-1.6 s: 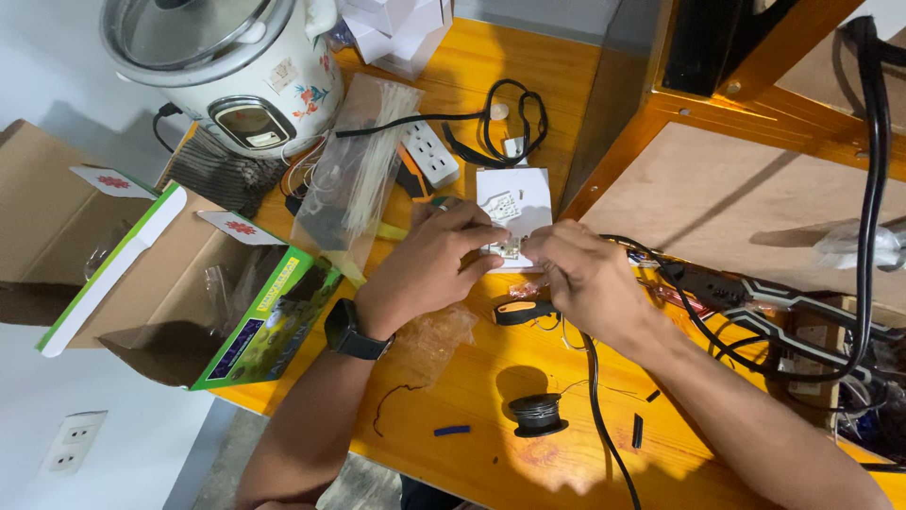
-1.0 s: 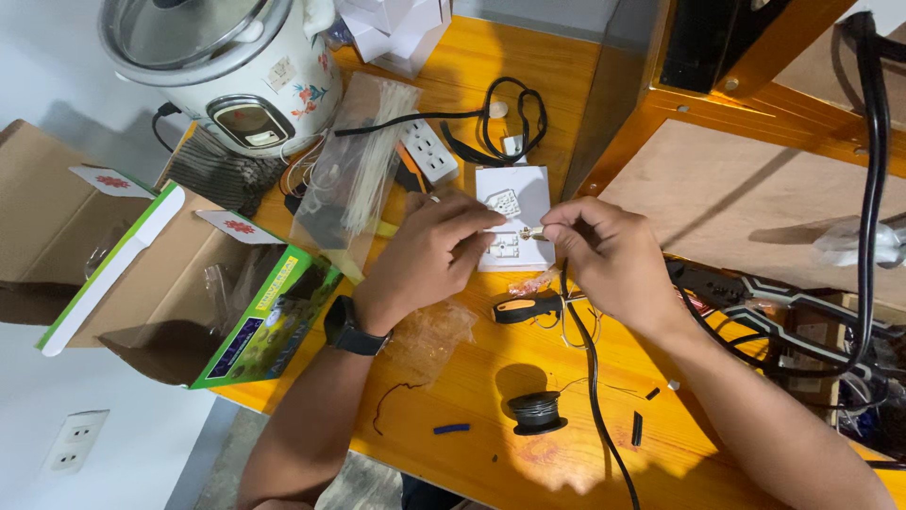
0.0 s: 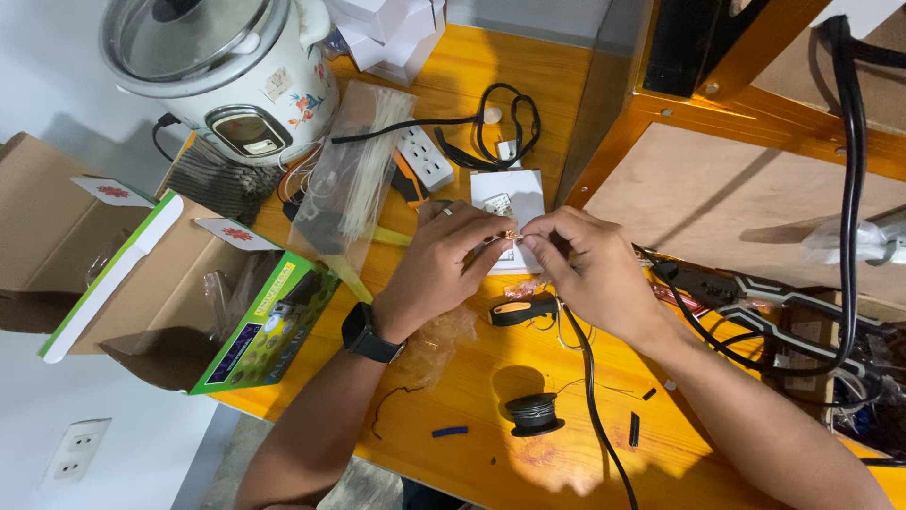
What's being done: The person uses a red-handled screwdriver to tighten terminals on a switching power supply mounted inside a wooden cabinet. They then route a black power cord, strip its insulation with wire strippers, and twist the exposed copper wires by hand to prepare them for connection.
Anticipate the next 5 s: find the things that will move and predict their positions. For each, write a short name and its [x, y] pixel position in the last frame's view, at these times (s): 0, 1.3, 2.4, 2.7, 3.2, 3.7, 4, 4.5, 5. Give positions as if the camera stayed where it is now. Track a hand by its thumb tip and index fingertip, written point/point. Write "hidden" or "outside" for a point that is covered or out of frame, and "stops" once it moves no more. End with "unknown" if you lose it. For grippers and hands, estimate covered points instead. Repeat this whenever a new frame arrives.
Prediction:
small brass plug pin: [515, 235] [524, 234] [533, 245] [578, 215] [655, 195] [655, 202] [654, 197] stops
left hand: [509, 246]/[510, 226] [502, 238]/[506, 214] [529, 256]/[532, 234] [567, 232]/[566, 207] [641, 212]/[633, 177] [642, 222]/[644, 196] [644, 216]/[643, 182] stops
right hand: [531, 243]/[529, 238] [548, 240]/[544, 228] [544, 251]/[533, 246] [592, 221]/[581, 219] [666, 209]/[673, 190] [669, 207]/[664, 198] [665, 213]/[667, 195] [666, 212]/[666, 194] [672, 210]/[670, 186]

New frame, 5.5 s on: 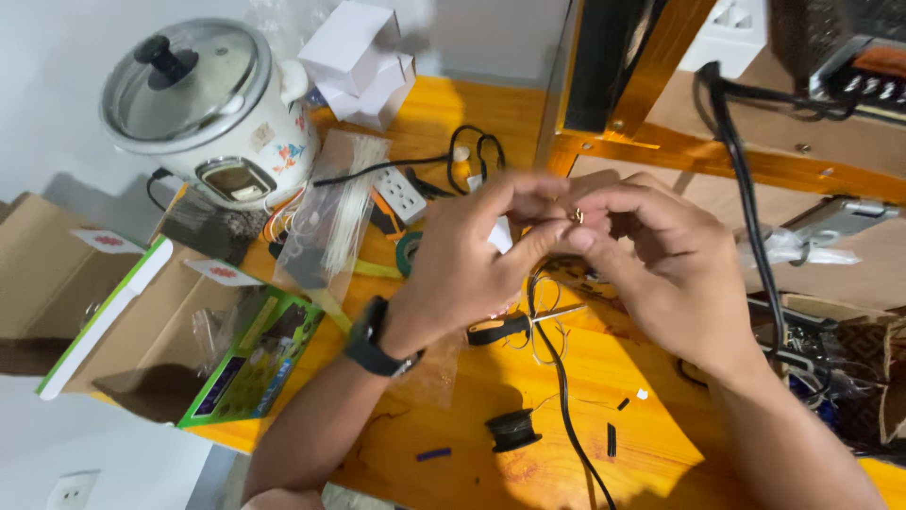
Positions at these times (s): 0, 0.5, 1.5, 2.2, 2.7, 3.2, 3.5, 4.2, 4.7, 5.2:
small brass plug pin: [576, 217] [554, 230] [519, 252] [585, 203] [589, 214] stops
left hand: [567, 227]/[560, 182] [488, 229]/[489, 230] [502, 252]/[504, 244] [576, 223]/[566, 196] [583, 239]/[581, 201] stops
right hand: [579, 238]/[578, 207] [509, 276]/[506, 264] [529, 261]/[529, 244] [609, 223]/[604, 204] [610, 222]/[600, 209] [605, 224]/[597, 214] [610, 222]/[601, 207] [609, 218]/[602, 203] [606, 219]/[591, 213] [606, 222]/[592, 215]

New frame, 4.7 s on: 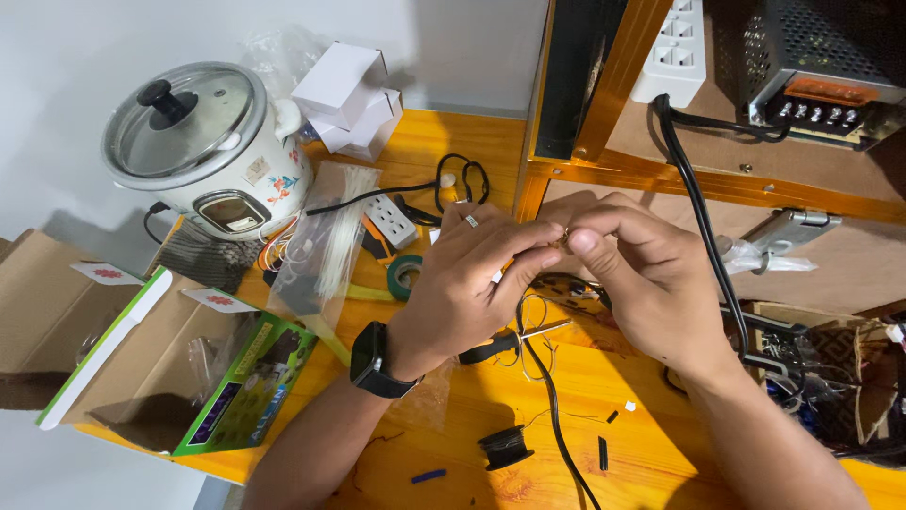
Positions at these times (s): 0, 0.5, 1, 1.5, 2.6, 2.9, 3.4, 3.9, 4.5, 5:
black two-core power cord: [552, 390] [552, 390] [552, 390] [552, 390] [552, 390] [557, 410] [541, 383] [577, 256] [592, 271] [596, 369]
left hand: [553, 261]/[553, 233] [552, 260]/[550, 233] [550, 260]/[547, 233] [536, 257]/[526, 209] [508, 276]/[500, 274] [526, 303]/[527, 306] [553, 303]/[560, 290] [575, 279]/[560, 266] [570, 292]/[550, 280] [572, 289]/[590, 271]
right hand: [575, 243]/[562, 238] [575, 245]/[563, 240] [574, 248]/[571, 230] [555, 251]/[550, 234] [557, 344]/[545, 329] [617, 441]/[554, 430] [622, 325]/[614, 290] [603, 288]/[618, 238] [769, 260]/[760, 244] [713, 298]/[656, 278]

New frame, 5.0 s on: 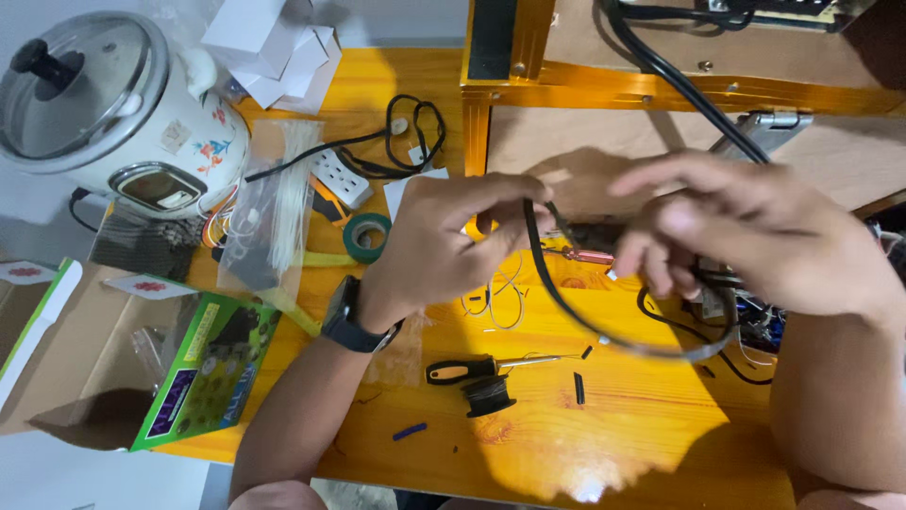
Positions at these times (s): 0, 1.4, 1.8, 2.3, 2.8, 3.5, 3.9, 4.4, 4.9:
black two-core power cord: [559, 300] [609, 287] [670, 313] [555, 384] [589, 377] [589, 389] [589, 382] [570, 375] [575, 373]
black and grey wire strippers: [609, 237] [609, 237] [713, 254] [841, 270] hidden [821, 51] [867, 11] [804, 18] [800, 22]
left hand: [532, 219]/[549, 195] [556, 217]/[574, 188] [585, 175]/[610, 162] [549, 106]/[564, 70] [557, 106]/[554, 102] [580, 123]/[561, 110] [582, 119]/[562, 108] [594, 120]/[574, 110] [595, 138]/[570, 137]
right hand: [684, 208]/[623, 195] [664, 296]/[669, 255] [684, 278]/[677, 232] [786, 310]/[783, 277] [748, 207]/[763, 185] [654, 236]/[621, 173] [667, 222]/[634, 158] [651, 220]/[622, 156] [662, 222]/[659, 75]

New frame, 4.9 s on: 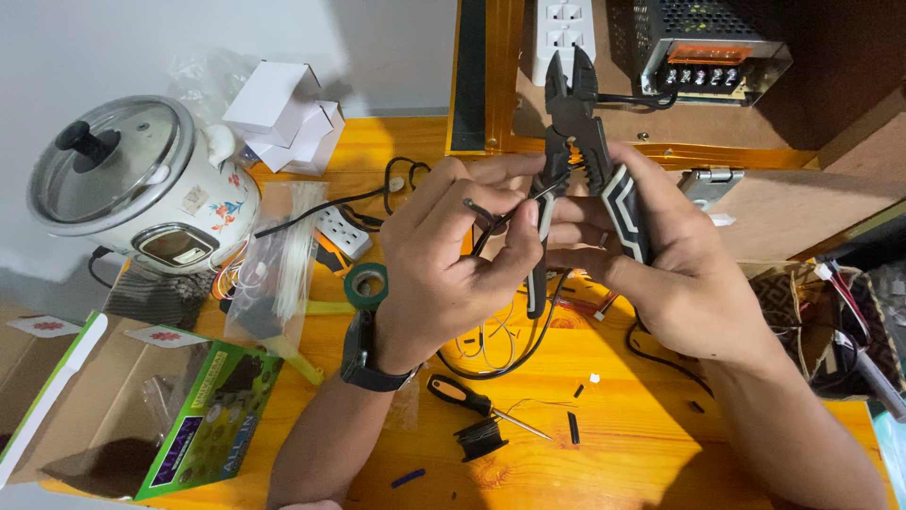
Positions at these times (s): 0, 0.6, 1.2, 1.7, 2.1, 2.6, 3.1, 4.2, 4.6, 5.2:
black two-core power cord: [487, 375] [485, 376] [490, 374] [496, 376] [499, 375] [492, 366] [507, 407] [508, 404] [509, 403] [493, 393]
black and grey wire strippers: [580, 163] [575, 173] [575, 177] [582, 191] [584, 197] [573, 203] [672, 154] [620, 153] [613, 157] [591, 166]
left hand: [533, 203]/[511, 204] [540, 200]/[528, 189] [545, 203]/[530, 192] [542, 208]/[529, 200] [569, 241]/[536, 209] [540, 230]/[522, 230] [559, 222]/[542, 214] [541, 228]/[547, 216] [540, 221]/[568, 202] [540, 207]/[526, 174]
right hand: [604, 266]/[589, 152] [597, 270]/[581, 165] [583, 262]/[587, 183] [575, 256]/[604, 168] [565, 252]/[618, 218] [586, 318]/[576, 284] [655, 286]/[653, 237] [636, 268]/[628, 146] [631, 277]/[608, 147] [615, 276]/[613, 144]

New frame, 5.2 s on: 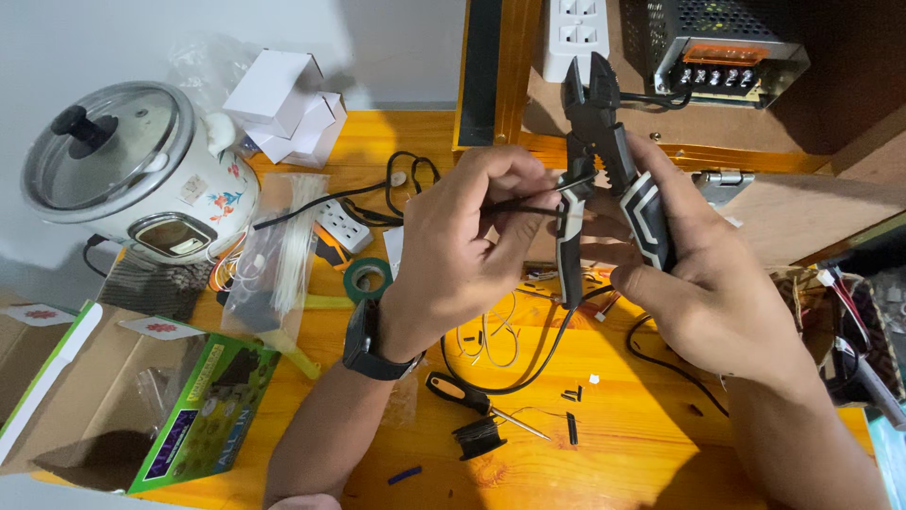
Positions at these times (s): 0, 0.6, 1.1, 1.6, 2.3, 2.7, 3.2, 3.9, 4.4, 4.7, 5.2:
black two-core power cord: [498, 391] [497, 391] [498, 393] [506, 397] [479, 385] [470, 387] [449, 394] [405, 392] [418, 386] [429, 384] [433, 378]
black and grey wire strippers: [602, 163] [586, 175] [584, 183] [589, 198] [582, 203] [671, 169] [584, 273] [508, 278] [485, 285] [551, 281] [551, 281]
left hand: [549, 203]/[537, 169] [549, 201]/[522, 150] [558, 202]/[532, 166] [566, 215]/[555, 190] [530, 230]/[536, 223] [552, 220]/[484, 247] [436, 170]/[451, 184] [404, 193]/[399, 184] [396, 182]/[389, 178] [385, 166]/[381, 164] [398, 162]/[399, 158]
right hand: [623, 275]/[625, 141] [623, 283]/[617, 152] [603, 279]/[595, 170] [606, 267]/[616, 205] [591, 310]/[585, 272] [659, 294]/[657, 257] [617, 331]/[604, 307] [541, 319]/[545, 291] [508, 317]/[508, 283] [451, 285]/[453, 267] [451, 284]/[453, 280]

